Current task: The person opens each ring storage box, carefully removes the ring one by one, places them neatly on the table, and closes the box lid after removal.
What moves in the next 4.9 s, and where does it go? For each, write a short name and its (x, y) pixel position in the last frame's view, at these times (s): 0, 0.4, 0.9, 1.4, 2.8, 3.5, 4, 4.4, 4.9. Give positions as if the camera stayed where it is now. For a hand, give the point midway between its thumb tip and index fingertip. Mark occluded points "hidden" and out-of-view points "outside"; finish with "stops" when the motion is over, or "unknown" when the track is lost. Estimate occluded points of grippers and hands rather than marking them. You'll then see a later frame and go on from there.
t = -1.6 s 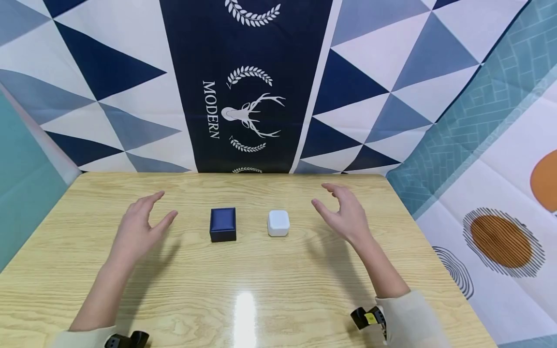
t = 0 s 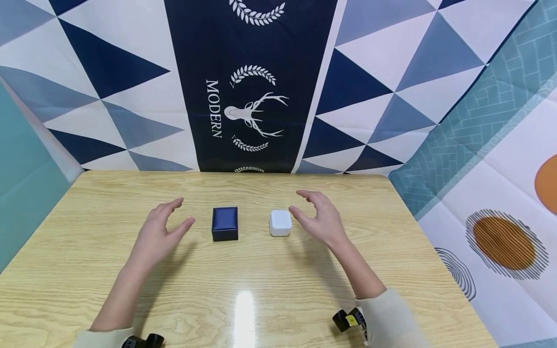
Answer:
left hand: (196, 210) (199, 213) (206, 215) (211, 217) (219, 220) (222, 224) (224, 224) stops
right hand: (303, 201) (295, 204) (287, 208) (278, 212) (255, 223) (250, 221) (247, 220) (245, 219) (242, 220)

